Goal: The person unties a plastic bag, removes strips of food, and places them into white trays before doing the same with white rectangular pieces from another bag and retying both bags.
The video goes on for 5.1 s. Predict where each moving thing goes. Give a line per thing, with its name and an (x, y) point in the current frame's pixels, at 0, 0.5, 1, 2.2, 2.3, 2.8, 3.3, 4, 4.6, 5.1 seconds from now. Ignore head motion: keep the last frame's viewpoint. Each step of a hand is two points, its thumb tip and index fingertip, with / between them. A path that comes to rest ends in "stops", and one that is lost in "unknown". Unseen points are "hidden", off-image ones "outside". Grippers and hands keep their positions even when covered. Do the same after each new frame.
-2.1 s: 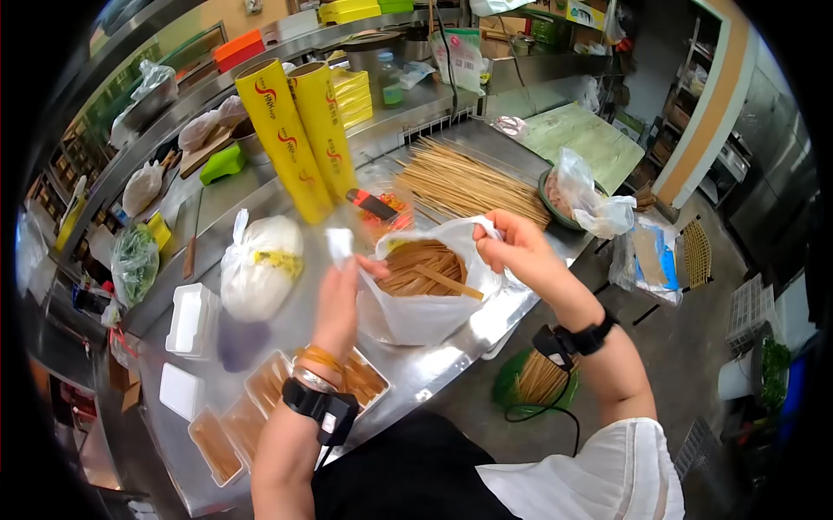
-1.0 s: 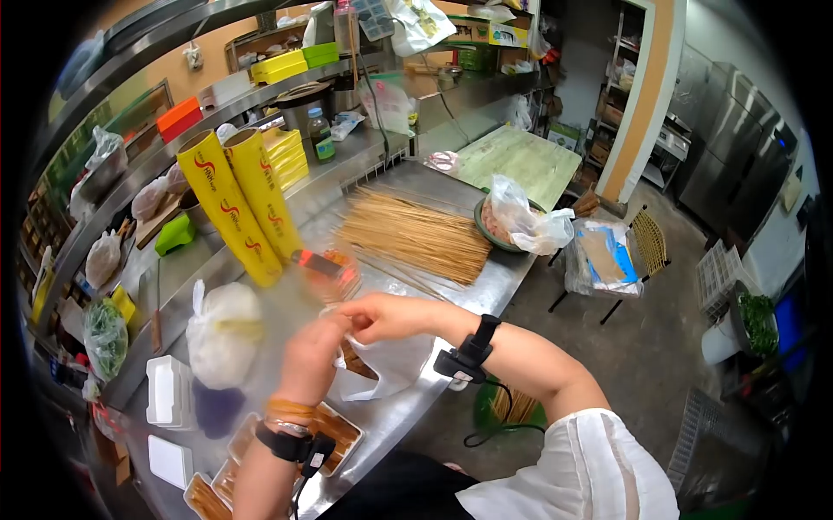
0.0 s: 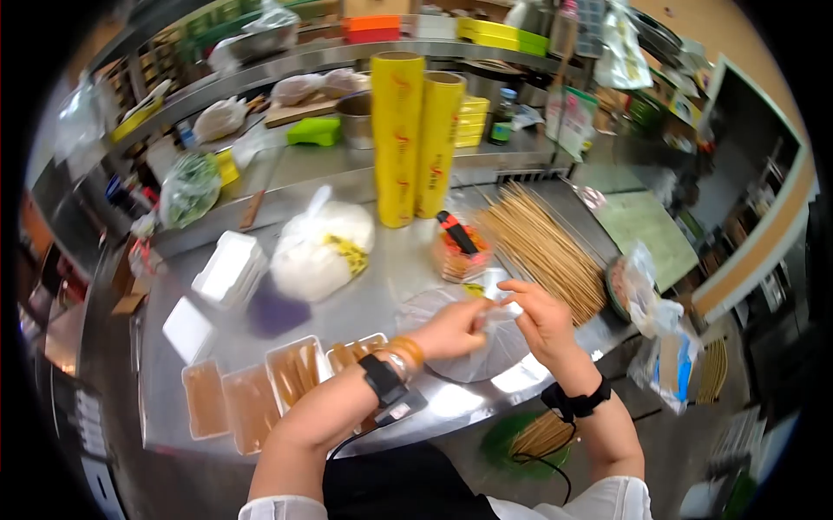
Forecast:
white tray of brown strips: (204, 399) (204, 399) (204, 399) (209, 397) (209, 398) (198, 403) (196, 405) (224, 401) (221, 406) (216, 443)
white tray of brown strips: (354, 356) (354, 356) (354, 356) (367, 383) (370, 384) (343, 382) (362, 379) (362, 380) (360, 380) (236, 388)
left hand: (493, 321)/(497, 307) (483, 320)/(490, 319) (491, 321)/(493, 316) (195, 424)/(187, 414) (197, 424)/(193, 416) (186, 427)/(182, 415) (184, 435)/(181, 425) (209, 428)/(206, 418) (208, 433)/(204, 421) (202, 428)/(215, 426)
right hand: (515, 311)/(507, 299) (501, 339)/(494, 326) (493, 315)/(482, 308) (407, 404)/(408, 386) (411, 412)/(408, 387) (382, 410)/(377, 378) (400, 407)/(396, 376) (401, 408)/(396, 377) (396, 408)/(393, 377) (266, 417)/(267, 388)

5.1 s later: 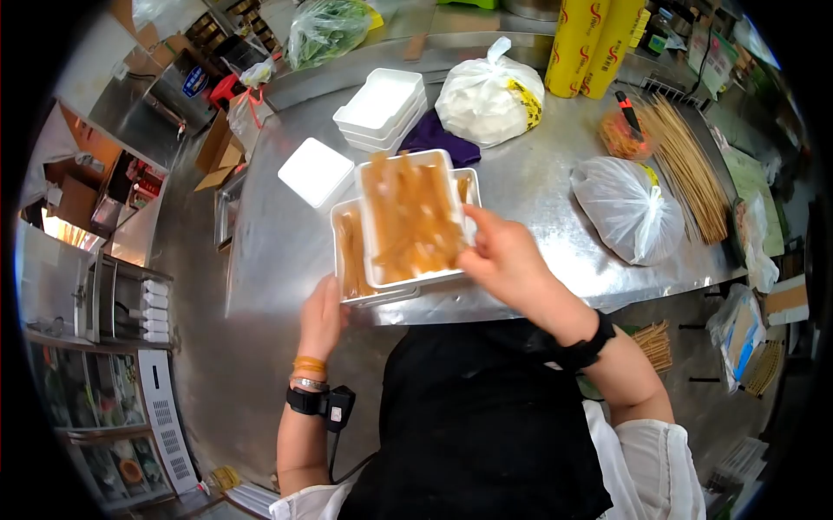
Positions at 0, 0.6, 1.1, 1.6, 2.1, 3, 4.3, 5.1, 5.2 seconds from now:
white tray of brown strips: (465, 192) (465, 192) (465, 192) (465, 192) (465, 192) (458, 216) (471, 203) stops
white tray of brown strips: (411, 217) (360, 236) (363, 236) stops
left hand: (332, 279)/(345, 278) (315, 284)/(337, 287) (357, 310)/(335, 276) (356, 300)/(337, 273) (374, 302)/(341, 277) (352, 305)/(335, 274) (337, 197)/(346, 191) (338, 184)/(344, 180) (340, 190)/(346, 186)
right hand: (464, 251)/(465, 216) (397, 262)/(403, 226) (398, 263)/(410, 242) (397, 264)/(408, 241) (404, 260)/(412, 241) (494, 227)/(496, 210) (521, 221)/(516, 200) stops

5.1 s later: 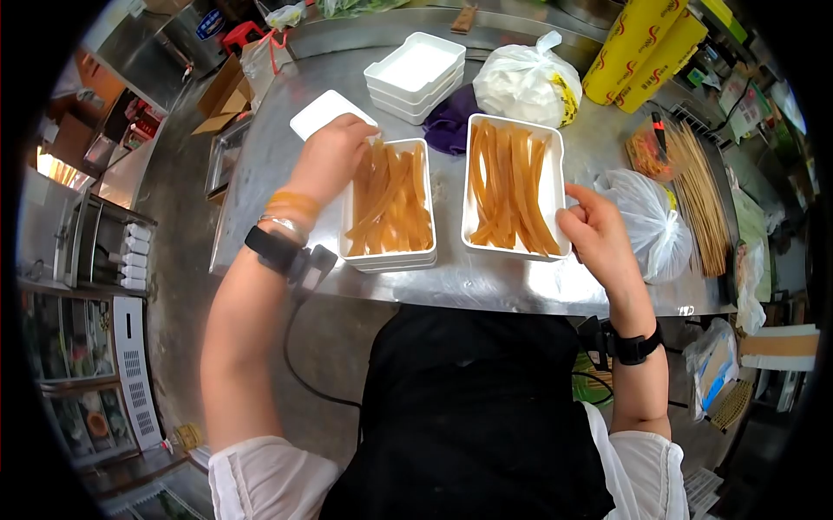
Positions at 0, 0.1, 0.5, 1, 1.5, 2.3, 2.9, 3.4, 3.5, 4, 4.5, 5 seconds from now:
white tray of brown strips: (391, 261) (391, 261) (391, 261) (391, 261) (391, 261) (391, 261) (389, 265) (339, 281) (308, 277) hidden hidden hidden
white tray of brown strips: (393, 268) (393, 268) (393, 268) (393, 268) (393, 268) (393, 268) (391, 272) (341, 286) (312, 282) hidden hidden hidden
white tray of brown strips: (514, 186) (513, 184) (509, 182) (470, 161) (485, 171) (376, 189) (381, 191) (324, 210) (289, 209) (246, 184) stops
white tray of brown strips: (388, 199) (388, 199) (388, 199) (388, 199) (388, 199) (388, 199) (394, 256) (345, 276) (311, 271) hidden hidden hidden
empty white tray: (328, 114) (328, 114) (328, 114) (328, 114) (328, 114) (328, 114) (328, 114) (328, 114) (328, 114) (328, 114) (331, 127) (573, 200)
left hand: (366, 142)/(374, 139) (367, 149)/(374, 146) (364, 141)/(375, 131) (350, 147)/(360, 141) (370, 169)/(387, 159) (307, 183)/(315, 168) (322, 235)/(335, 211) (314, 282)/(309, 260) (290, 277)/(282, 255) (301, 292)/(294, 286) (373, 252)/(371, 238) (409, 224)/(403, 194)
right hand: (562, 216)/(555, 193) (560, 214)/(553, 191) (559, 213)/(551, 190) (523, 183)/(516, 162) (540, 198)/(530, 177) (425, 202)/(427, 188) (429, 200)/(427, 178) (381, 235)/(380, 226) (347, 230)/(351, 223) (354, 186)/(361, 142) (337, 158)/(360, 123) (611, 243)/(574, 255)

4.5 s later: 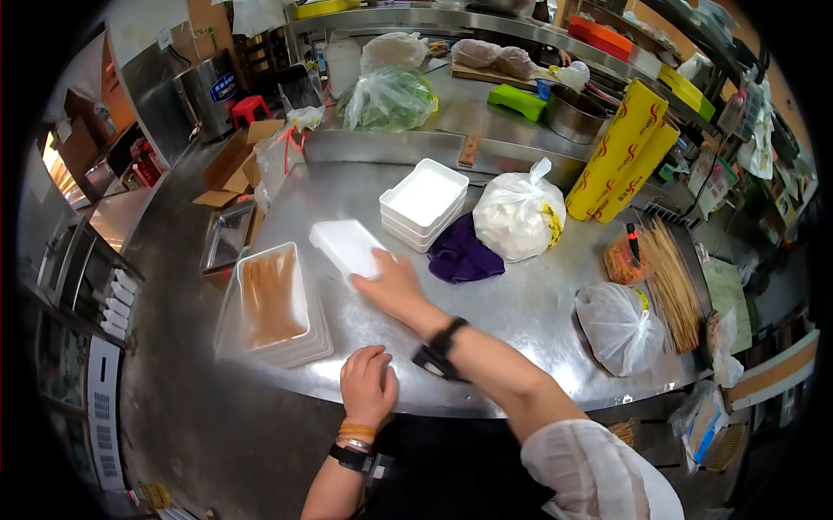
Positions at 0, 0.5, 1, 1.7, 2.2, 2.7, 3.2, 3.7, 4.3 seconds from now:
empty white tray: (349, 250) (558, 318) (555, 315) (555, 315) (555, 315) (555, 315) (555, 313) (556, 339) (556, 336)
empty white tray: (424, 194) (424, 194) (424, 194) (433, 195) (470, 295) (392, 285) (438, 322) stops
empty white tray: (419, 233) (419, 233) (419, 233) (432, 234) (485, 347) (550, 340) (550, 340) (550, 340) (435, 266)
empty white tray: (419, 244) (419, 244) (419, 244) (416, 247) (452, 352) hidden hidden hidden (501, 335)
purple cloth: (462, 253) (462, 253) (479, 269) (324, 219) (318, 222) stops
left hand: (388, 372)/(387, 360) (422, 351)/(418, 325) (483, 301)/(483, 284) (413, 194)/(386, 173) (436, 322)/(428, 315) (353, 318)/(349, 310) (403, 347)/(392, 323) (465, 386)/(466, 361) (402, 334)/(408, 327)
right hand: (356, 283)/(376, 250) (590, 352)/(558, 364) (571, 368)/(567, 373) (567, 372)/(564, 376) (569, 372)/(565, 377) (570, 373)/(566, 377) (577, 353)/(584, 343) (581, 379)/(587, 365) (582, 375)/(575, 377)

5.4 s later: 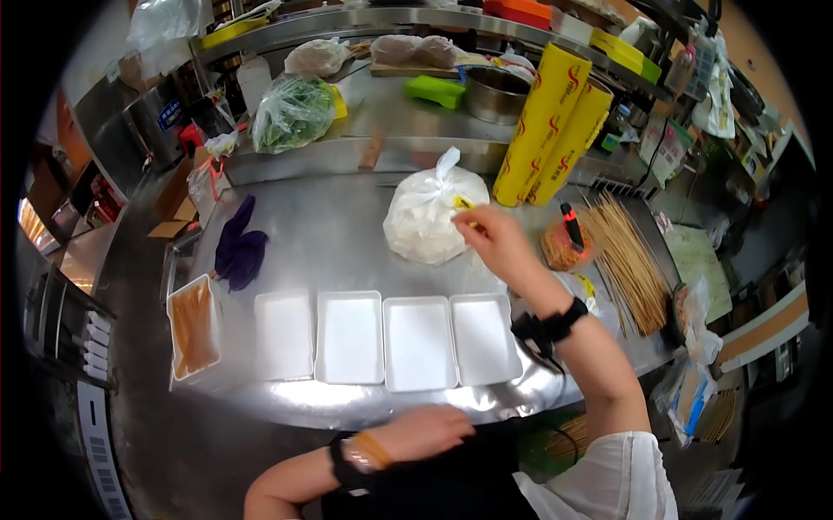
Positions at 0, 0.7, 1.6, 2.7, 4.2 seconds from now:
white plastic bag of white strips: (433, 214) (426, 213) (420, 218) (448, 219) (445, 228)
left hand: (459, 442)/(467, 431) (520, 425)/(521, 422) stops
right hand: (462, 231)/(459, 222) (439, 178)/(441, 169) (437, 164)/(444, 162) (523, 183)/(524, 167) (454, 204)/(437, 182)

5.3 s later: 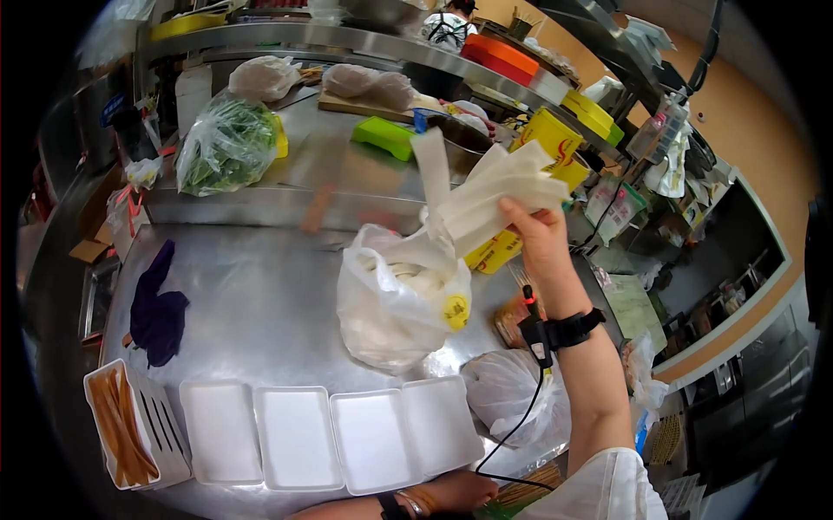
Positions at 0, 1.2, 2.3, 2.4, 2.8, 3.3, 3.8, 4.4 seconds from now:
bunch of white rectangular strips: (492, 195) (333, 501) (307, 504) (313, 503) (312, 507) outside outside (329, 516)
white rectangular strip: hidden hidden (386, 507) outside outside outside outside hidden
white rectangular strip: hidden hidden hidden hidden hidden hidden (356, 517) (363, 496)
left hand: (489, 497)/(489, 497) (344, 511)/(335, 481) (331, 515)/(315, 483) (335, 512)/(314, 482) (333, 512)/(320, 486) outside/(329, 494) outside/(342, 488) (345, 515)/(339, 490)
right hand: (505, 204)/(504, 190) (364, 506)/(361, 486) (358, 444)/(370, 427) (344, 493)/(348, 474) (380, 445)/(383, 426) (364, 495)/(365, 477) outside/(366, 505) (363, 494)/(364, 487)

